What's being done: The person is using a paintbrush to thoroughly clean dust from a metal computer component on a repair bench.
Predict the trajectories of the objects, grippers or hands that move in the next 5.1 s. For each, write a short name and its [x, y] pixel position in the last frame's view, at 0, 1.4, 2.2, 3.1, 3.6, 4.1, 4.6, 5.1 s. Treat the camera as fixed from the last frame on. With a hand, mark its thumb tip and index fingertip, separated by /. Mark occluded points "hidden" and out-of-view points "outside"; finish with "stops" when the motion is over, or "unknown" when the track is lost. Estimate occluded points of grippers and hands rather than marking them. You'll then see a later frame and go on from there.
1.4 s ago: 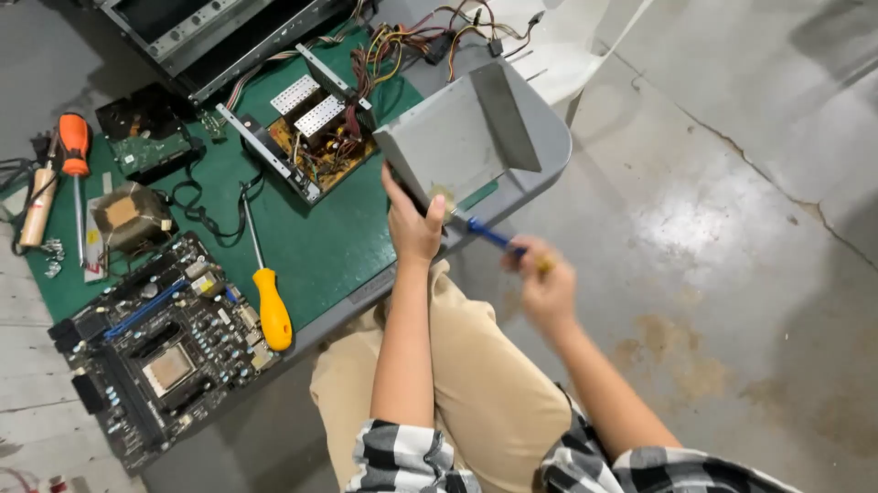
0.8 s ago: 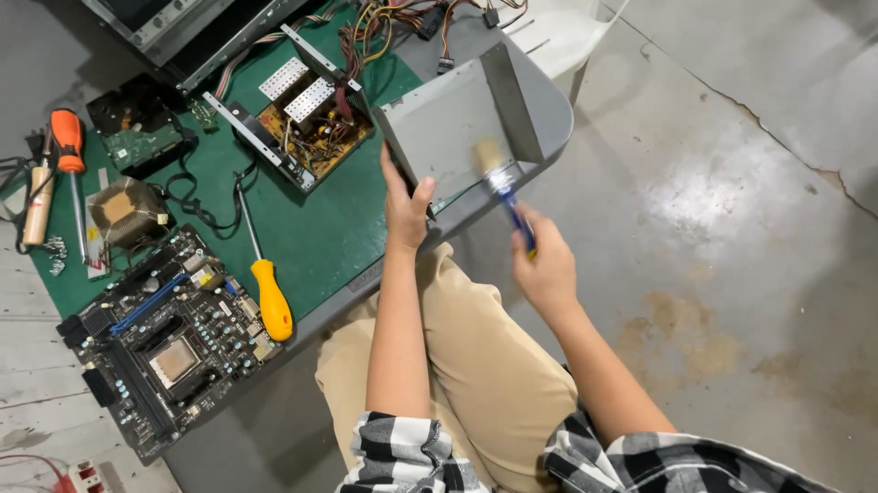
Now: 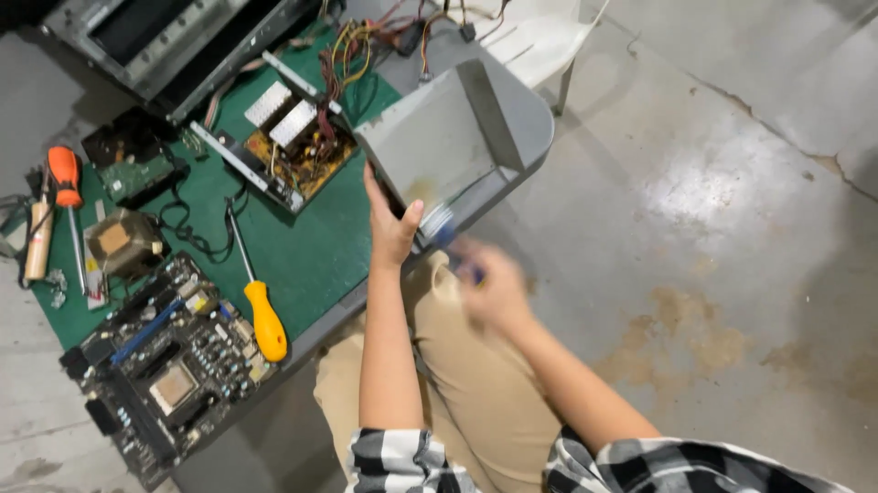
blue and yellow paintbrush: [447, 241] [446, 213] [460, 168] [450, 161] [495, 132] [477, 212] [507, 202] [607, 167]
gray U-shaped metal cover: [435, 144] [438, 141] [433, 147] [431, 141] [427, 136] [437, 137] [452, 136] [450, 136]
left hand: [429, 197]/[368, 154] [436, 209]/[371, 165] [431, 209]/[370, 167] [429, 206]/[363, 163] [431, 200]/[363, 159] [446, 220]/[375, 167] [460, 227]/[381, 171] [459, 226]/[386, 176]
right hand: [458, 273]/[456, 263] [465, 239]/[455, 217] [480, 197]/[474, 191] [456, 197]/[456, 194] [505, 181]/[516, 145] [511, 219]/[505, 214] [530, 243]/[526, 205] [592, 238]/[598, 236]

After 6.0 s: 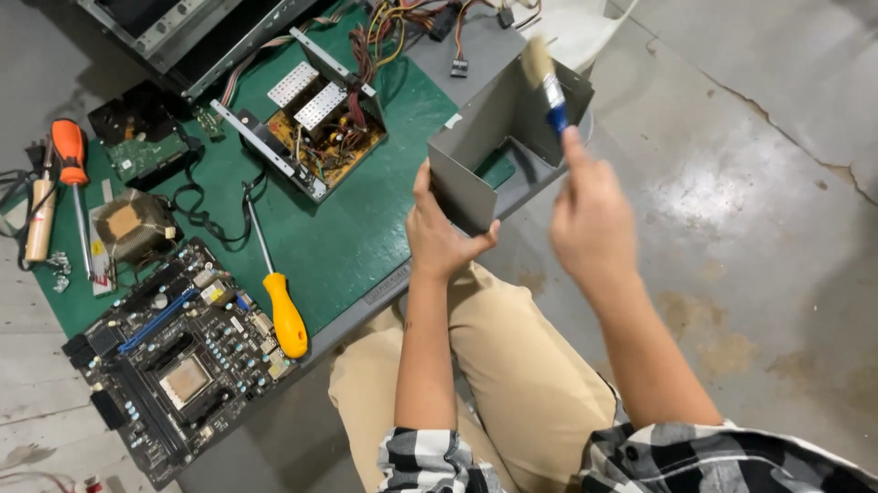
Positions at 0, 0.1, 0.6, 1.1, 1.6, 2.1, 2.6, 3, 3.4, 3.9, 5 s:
blue and yellow paintbrush: [558, 119] [538, 161] [547, 174] [566, 138] [630, 178] [616, 174] [624, 124] [498, 156] [507, 141] [507, 142] [593, 176]
gray U-shaped metal cover: [501, 130] [497, 130] [498, 132] [495, 132] [431, 119] [367, 146] [375, 139] [374, 141] [368, 140] [371, 136] [437, 147]
left hand: [497, 227]/[424, 160] [496, 227]/[420, 162] [497, 231]/[422, 167] [494, 228]/[419, 164] [452, 200]/[374, 170] [428, 219]/[339, 215] [432, 216]/[337, 208] [428, 214]/[338, 204] [417, 211]/[332, 205] [419, 208]/[336, 203] [431, 214]/[378, 175]
right hand: [571, 190]/[566, 133] [551, 217]/[545, 174] [561, 223]/[554, 186] [582, 205]/[576, 154] [654, 225]/[648, 194] [628, 205]/[621, 188] [623, 178]/[635, 143] [552, 173]/[550, 153] [534, 166]/[533, 161] [543, 167]/[543, 153] [634, 189]/[613, 188]

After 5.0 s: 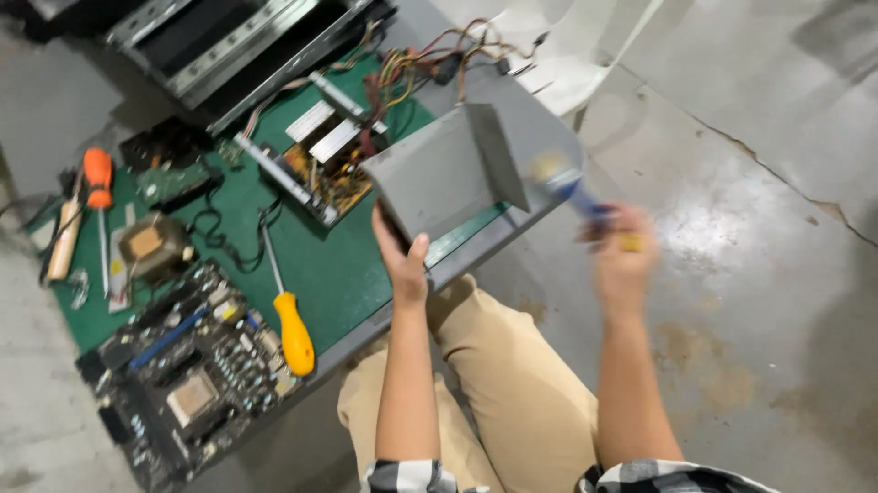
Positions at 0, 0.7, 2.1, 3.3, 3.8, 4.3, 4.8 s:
blue and yellow paintbrush: [582, 200] [464, 243] [501, 197] [492, 201] [601, 227] [648, 220] [630, 200]
gray U-shaped metal cover: [439, 171] [449, 186] [456, 186] [439, 204] stops
left hand: [433, 232]/[384, 196] [415, 246]/[376, 190] [440, 255]/[390, 188] [414, 239]/[366, 201] [393, 224]/[368, 201] stops
right hand: [620, 211]/[601, 211] [492, 251]/[474, 242] [515, 230]/[497, 223] [508, 237]/[515, 227] [666, 209]/[636, 215] [666, 209]/[665, 222] [667, 205]/[650, 205]

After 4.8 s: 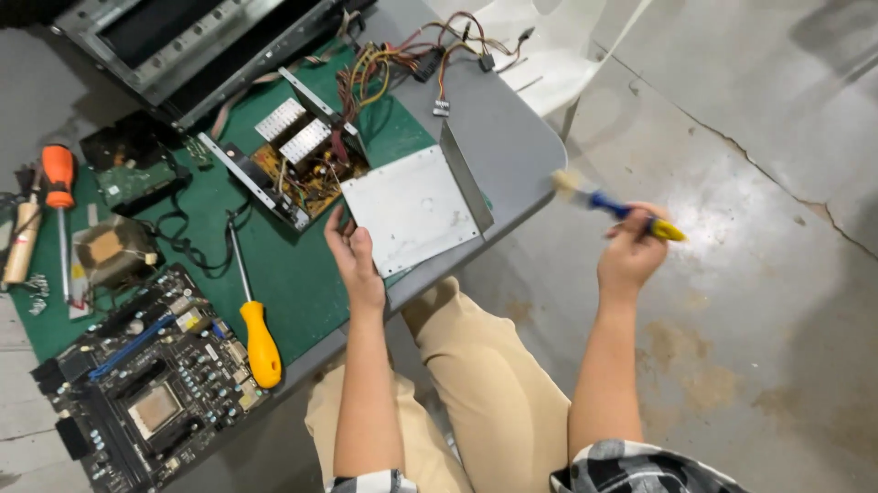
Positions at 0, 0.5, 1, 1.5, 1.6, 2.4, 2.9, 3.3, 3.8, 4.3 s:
blue and yellow paintbrush: [609, 205] [608, 232] [580, 215] [570, 212] [571, 213] [642, 220] [658, 190] [635, 209] [632, 218] [657, 224]
left hand: [363, 229]/[341, 206] [497, 280]/[486, 247] [527, 267]/[507, 233] [533, 274]/[531, 244] [534, 275]/[531, 243] [590, 231]/[558, 204] [569, 244]/[569, 223] [552, 240]/[565, 216] [529, 239]/[552, 214] [510, 235]/[542, 210]
right hand: [645, 211]/[628, 211] [682, 217]/[647, 217] [646, 210]/[614, 208] [631, 214]/[601, 209] [632, 213]/[602, 209] [691, 220]/[665, 224] [656, 218]/[656, 207] [647, 217]/[644, 213] [656, 220]/[648, 218] [697, 223]/[677, 222]

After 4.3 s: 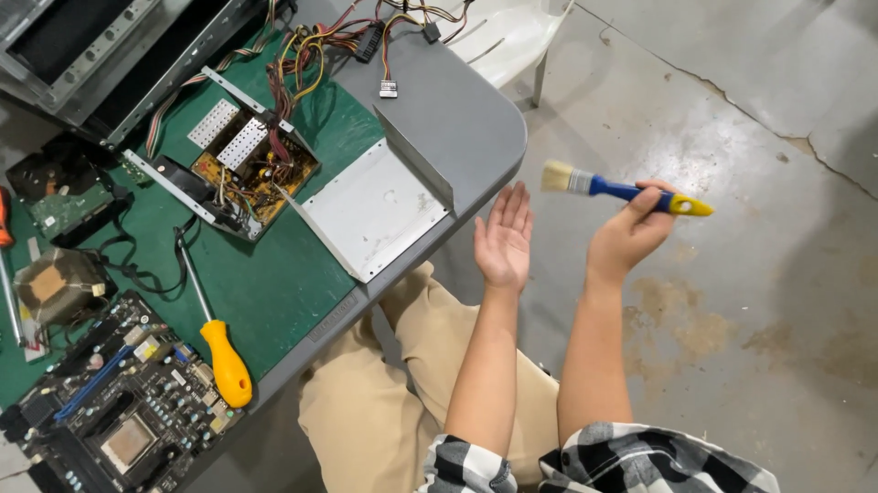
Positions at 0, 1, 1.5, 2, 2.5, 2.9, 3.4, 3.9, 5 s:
blue and yellow paintbrush: [620, 190] [589, 174] [586, 212] [548, 209] [571, 204] [587, 200] [562, 202] [586, 203] [450, 260]
left hand: [475, 216]/[506, 185] [573, 234]/[586, 204] [521, 208]/[535, 204] [510, 212]/[509, 206] [517, 209]/[521, 202] [512, 207]/[504, 202] [499, 204]/[524, 210] [509, 235]/[497, 204] [325, 228]/[257, 184]
right hand: [660, 185]/[640, 185] [621, 185]/[609, 180] [633, 188]/[615, 200] [565, 190]/[559, 200] [602, 181]/[588, 192] [621, 180]/[604, 187] [587, 182]/[571, 193] [621, 180]/[612, 185] [473, 263]/[477, 278]

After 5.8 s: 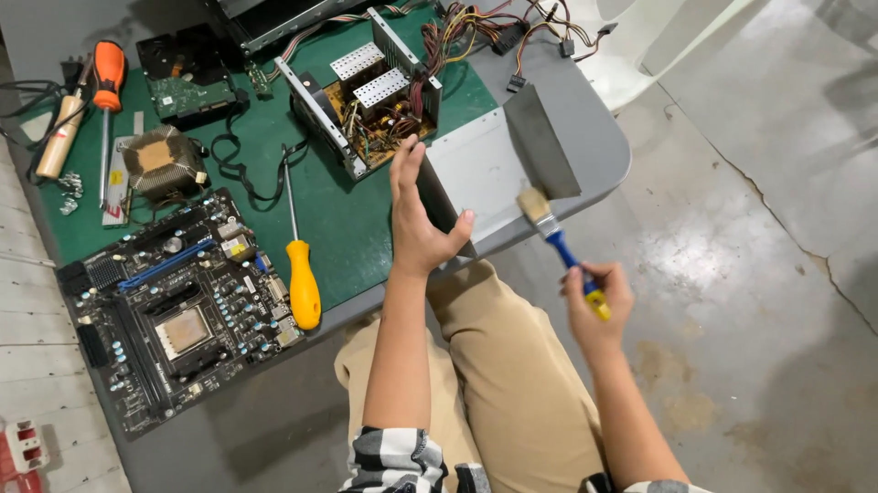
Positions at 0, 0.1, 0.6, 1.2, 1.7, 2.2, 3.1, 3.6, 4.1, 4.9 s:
blue and yellow paintbrush: [561, 246] [526, 268] [570, 250] [570, 250] [577, 254] [572, 237] [523, 215] [520, 182] [518, 174] [469, 251]
gray U-shaped metal cover: [491, 171] [487, 171] [486, 170] [490, 169] [483, 184] [485, 187] [486, 185] [484, 187] [483, 186] [468, 205]
left hand: [472, 208]/[420, 143] [467, 205]/[412, 143] [471, 208]/[415, 146] [475, 212]/[419, 150] [461, 192]/[397, 140] [454, 185]/[405, 140] [458, 185]/[408, 142] [458, 188]/[408, 144] [461, 189]/[404, 144] [417, 193]/[397, 153]
right hand: [574, 269]/[582, 268] [536, 293]/[548, 283] [580, 284]/[583, 275] [578, 280]/[586, 267] [584, 279]/[592, 266] [600, 266]/[578, 258] [543, 242]/[526, 238] [539, 206]/[525, 204] [538, 201]/[522, 195] [492, 254]/[473, 251]

